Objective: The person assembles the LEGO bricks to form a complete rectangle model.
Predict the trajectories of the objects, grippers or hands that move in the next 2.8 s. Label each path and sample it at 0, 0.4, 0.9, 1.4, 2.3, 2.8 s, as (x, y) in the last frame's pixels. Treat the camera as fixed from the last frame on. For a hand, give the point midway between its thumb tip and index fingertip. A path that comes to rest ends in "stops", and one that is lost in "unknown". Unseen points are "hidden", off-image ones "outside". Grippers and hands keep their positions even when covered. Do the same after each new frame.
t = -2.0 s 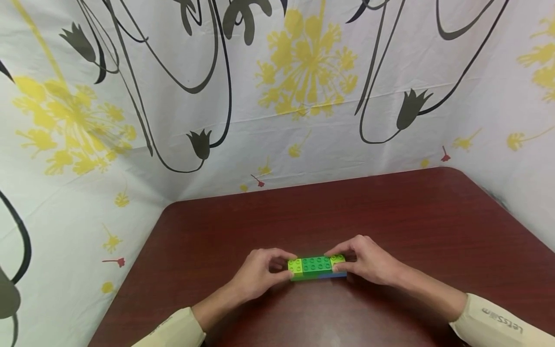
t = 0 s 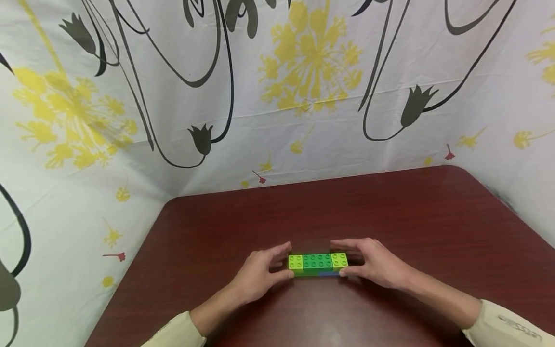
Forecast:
green, lime and blue LEGO brick model: (318, 264) (318, 263) (318, 263) (316, 255) (313, 242) (312, 240)
left hand: (298, 258) (301, 262) (300, 262) (298, 253) (294, 238) (294, 238)
right hand: (338, 257) (340, 261) (341, 259) (341, 250) (341, 236) (339, 237)

